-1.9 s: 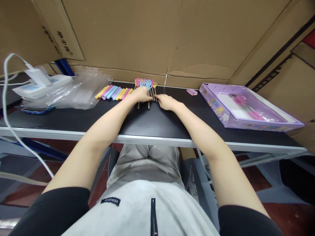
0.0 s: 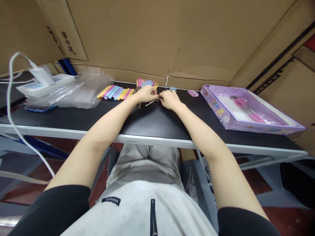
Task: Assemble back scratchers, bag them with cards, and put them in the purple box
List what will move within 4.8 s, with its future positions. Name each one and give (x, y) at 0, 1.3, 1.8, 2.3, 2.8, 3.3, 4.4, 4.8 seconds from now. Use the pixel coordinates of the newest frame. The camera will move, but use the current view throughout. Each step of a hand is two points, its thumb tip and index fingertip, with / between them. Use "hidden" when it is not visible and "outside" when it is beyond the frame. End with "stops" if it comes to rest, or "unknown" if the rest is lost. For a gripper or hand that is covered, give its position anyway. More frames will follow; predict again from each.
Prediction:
metal back scratcher with blue claw: (160, 98) (162, 97) (171, 90) (169, 90) (169, 89) (169, 89) (165, 93) (167, 91)
light blue handle grip: hidden hidden (143, 90) (142, 88) (142, 85) (142, 86) (139, 85) (138, 84)
left hand: (156, 97)/(155, 99) (139, 86)/(140, 82) (143, 92)/(145, 90) unknown
right hand: (161, 98)/(159, 99) (163, 97)/(161, 98) (169, 92)/(167, 92) (166, 91)/(164, 91) (166, 92)/(163, 90) (165, 92)/(162, 91) (161, 94)/(159, 96) (161, 93)/(159, 93)

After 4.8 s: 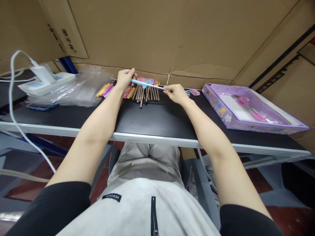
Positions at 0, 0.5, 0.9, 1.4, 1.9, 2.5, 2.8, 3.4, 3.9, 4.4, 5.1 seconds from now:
light blue handle grip: (139, 83) (147, 83) (150, 85) (141, 84) (146, 85) (158, 88) (161, 91) (167, 102) stops
left hand: (137, 67)/(136, 76) (144, 72)/(144, 79) (147, 72)/(145, 80) (142, 65)/(142, 78) (145, 64)/(146, 79) (157, 82)/(153, 89) (161, 91)/(161, 92) (164, 103)/(162, 106) (164, 106)/(163, 107) (163, 106)/(161, 108) (163, 106)/(161, 108)
right hand: (162, 91)/(160, 92) (163, 90)/(160, 90) (163, 91)/(159, 90) (164, 91)/(164, 93) (166, 90)/(165, 92) (171, 87)/(169, 89) (168, 90)/(164, 92) (170, 97)/(163, 97) (171, 96)/(166, 92) (173, 96)/(170, 94) (172, 97)/(165, 91)

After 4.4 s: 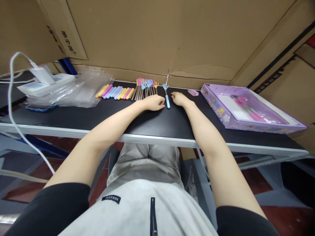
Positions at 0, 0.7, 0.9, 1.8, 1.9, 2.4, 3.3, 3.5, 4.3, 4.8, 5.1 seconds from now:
metal back scratcher with blue claw: (166, 94) (166, 94) (166, 94) (165, 92) (164, 92) (163, 89) (165, 83) (166, 83) (170, 79) stops
light blue handle grip: (168, 102) (168, 102) (167, 103) (159, 100) (156, 101) (152, 95) (150, 90) (151, 91) (138, 82) (128, 81) (128, 80)
left hand: (162, 106)/(160, 108) (162, 106)/(160, 108) (162, 106)/(160, 108) (162, 98)/(159, 100) (161, 96)/(158, 98) (158, 93)/(156, 95) (158, 89)/(155, 91) (158, 89)/(156, 92) unknown
right hand: (172, 96)/(170, 95) (171, 97)/(164, 92) (168, 97)/(161, 96) (166, 95)/(160, 94) (164, 94)/(158, 94) (164, 90)/(159, 90) (167, 74)/(166, 81) (166, 74)/(165, 80) (195, 69)/(191, 77) (202, 74)/(201, 79) (209, 66)/(202, 76)

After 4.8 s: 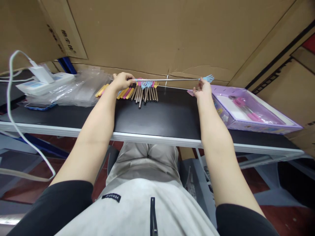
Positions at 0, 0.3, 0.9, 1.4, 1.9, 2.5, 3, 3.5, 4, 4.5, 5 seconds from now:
metal back scratcher with blue claw: (170, 79) (171, 77) (164, 77) (168, 74) (170, 77) (163, 81) (165, 75) (171, 76) (164, 81) (162, 83) (178, 95)
light blue handle grip: (128, 81) (128, 79) (146, 78) (132, 77) (122, 78) (144, 85) (139, 78) (119, 76) (145, 84) (148, 99) (182, 104)
left hand: (135, 80)/(134, 83) (134, 80)/(133, 82) (151, 79)/(152, 80) (137, 76)/(137, 79) (134, 77)/(131, 82) (149, 84)/(150, 86) (144, 78)/(144, 81) (125, 76)/(125, 79) (150, 83)/(149, 85) (159, 87)/(155, 93) (156, 93)/(152, 96)
right hand: (201, 74)/(201, 79) (208, 67)/(201, 77) (179, 70)/(172, 77) (193, 69)/(192, 71) (203, 77)/(206, 75) (171, 69)/(171, 79) (185, 64)/(180, 73) (214, 75)/(215, 76) (172, 71)/(167, 79) (157, 79)/(161, 85) (175, 93)/(174, 95)

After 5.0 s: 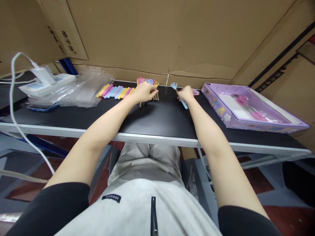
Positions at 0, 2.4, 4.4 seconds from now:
left hand: (156, 92)/(153, 96) (92, 88)/(76, 80) (130, 61)/(127, 63)
right hand: (176, 92)/(174, 94) (183, 97)/(184, 95) (154, 90)/(156, 88)

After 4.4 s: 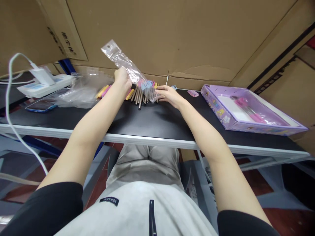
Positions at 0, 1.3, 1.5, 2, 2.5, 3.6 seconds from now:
clear plastic bag: (130, 70) (138, 82) (142, 84) (136, 92) stops
left hand: (130, 62)/(126, 64) (121, 71)/(111, 64) (144, 81)/(133, 59) (149, 94)/(155, 90) (145, 93)/(148, 93) (143, 94)/(146, 95)
right hand: (153, 91)/(155, 89) (162, 93)/(162, 88) (162, 93)/(161, 89) (159, 95)/(158, 92) (158, 95)/(157, 94) (175, 99)/(177, 98)

